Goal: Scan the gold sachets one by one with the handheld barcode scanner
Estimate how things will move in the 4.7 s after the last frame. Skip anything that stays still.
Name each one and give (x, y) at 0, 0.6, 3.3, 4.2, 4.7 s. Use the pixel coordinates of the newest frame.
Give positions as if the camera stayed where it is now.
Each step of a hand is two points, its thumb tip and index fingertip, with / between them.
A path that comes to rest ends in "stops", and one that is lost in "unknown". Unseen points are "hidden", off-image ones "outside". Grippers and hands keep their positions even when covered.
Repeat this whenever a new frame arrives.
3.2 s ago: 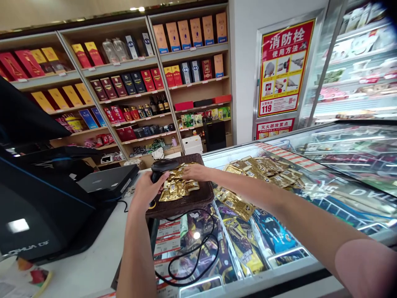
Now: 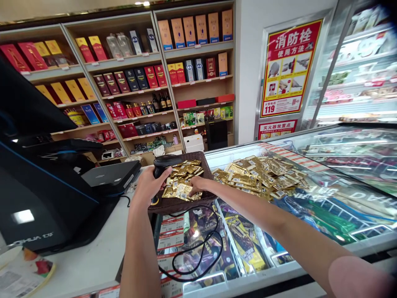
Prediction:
black handheld barcode scanner: (164, 164) (193, 162) (159, 166) (173, 163) (185, 159)
gold sachet: (185, 192) (224, 164) hidden hidden hidden
gold sachet: hidden hidden hidden (198, 166) (223, 160)
left hand: (173, 168)/(165, 176) (201, 170)/(192, 175) (168, 170)/(161, 178) (181, 168)/(172, 175) (193, 167)/(184, 174)
right hand: (189, 197)/(191, 191) (227, 159)/(228, 163) unknown

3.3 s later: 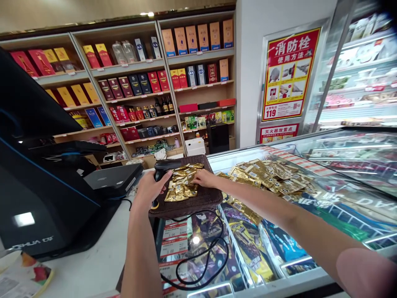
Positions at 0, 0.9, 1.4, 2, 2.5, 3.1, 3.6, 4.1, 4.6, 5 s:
black handheld barcode scanner: (164, 168) (177, 165) (190, 161) (203, 164) (191, 161) (181, 167) (163, 171) (169, 167) (189, 162) (199, 164)
gold sachet: hidden (202, 168) (227, 162) (229, 159) (254, 156) hidden hidden hidden hidden hidden
gold sachet: hidden (198, 193) (198, 193) (198, 193) (198, 193) (198, 193) (191, 195) (200, 176) (232, 161) (236, 161)
left hand: (173, 172)/(165, 180) (185, 170)/(176, 177) (198, 168)/(189, 176) (213, 170)/(202, 175) (200, 169)/(189, 175) (190, 172)/(180, 180) (173, 175)/(165, 184) (179, 171)/(171, 179) (198, 169)/(188, 176) (207, 171)/(198, 177)

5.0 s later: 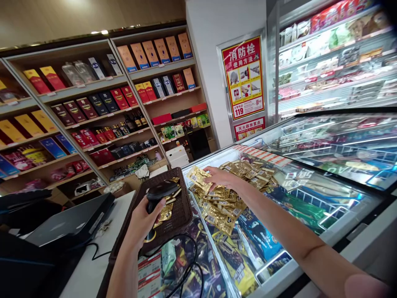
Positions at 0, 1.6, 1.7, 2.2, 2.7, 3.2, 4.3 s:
black handheld barcode scanner: (159, 193) (130, 202) (120, 207) (108, 213) (121, 206) (149, 196) (165, 195)
gold sachet: hidden (159, 219) (159, 219) (152, 229) (172, 211) (196, 190) (200, 185)
left hand: (166, 201)/(161, 207) (140, 204)/(132, 214) (132, 207)/(124, 219) (119, 213)/(115, 223) (132, 208)/(127, 217) (157, 203)/(150, 213) (172, 204)/(167, 206)
right hand: (201, 181)/(200, 174) (228, 170)/(228, 168) (215, 176)/(216, 173) (163, 236)/(160, 224) unknown

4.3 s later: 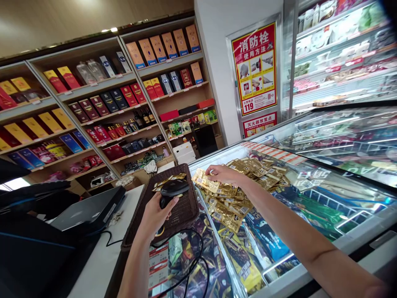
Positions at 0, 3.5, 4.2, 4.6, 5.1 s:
black handheld barcode scanner: (171, 190) (170, 186) (134, 197) (123, 200) (146, 190)
gold sachet: hidden hidden (158, 215) (168, 205) (183, 190)
left hand: (178, 199)/(173, 201) (177, 193)/(171, 198) (144, 199)/(139, 208) (132, 202)/(128, 213) (156, 194)/(151, 203)
right hand: (206, 180)/(207, 177) (213, 173)/(215, 166) (191, 189)/(193, 186) unknown

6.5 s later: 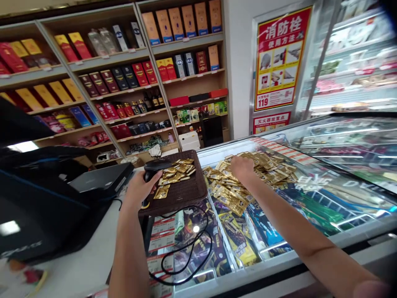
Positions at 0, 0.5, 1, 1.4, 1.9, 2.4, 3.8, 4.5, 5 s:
black handheld barcode scanner: (153, 168) (138, 173) (145, 171) (156, 164) (186, 165) (181, 166) (137, 168) (177, 163) (181, 165)
gold sachet: (162, 192) (168, 192) (175, 192) (201, 168) (211, 159) (227, 174) hidden hidden hidden
gold sachet: hidden hidden hidden hidden hidden hidden (178, 172) (214, 157) (218, 167)
left hand: (163, 172)/(155, 180) (149, 175)/(142, 184) (154, 174)/(148, 183) (164, 170)/(156, 176) (194, 173)/(187, 178) (189, 173)/(180, 177) (147, 173)/(140, 180) (185, 172)/(177, 176) (189, 174)/(180, 177)

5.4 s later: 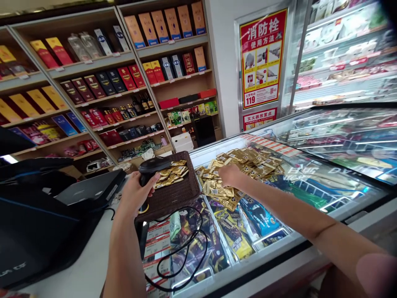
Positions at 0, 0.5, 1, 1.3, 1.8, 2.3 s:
black handheld barcode scanner: (151, 168) (137, 171) (136, 170) (149, 167) (182, 170) (185, 171)
gold sachet: hidden (175, 173) (175, 171) (192, 162) (210, 160) (210, 162)
left hand: (160, 174)/(152, 181) (147, 176)/(141, 183) (147, 175)/(140, 183) (159, 173)/(152, 180) (189, 178)/(183, 182) (191, 180)/(186, 182)

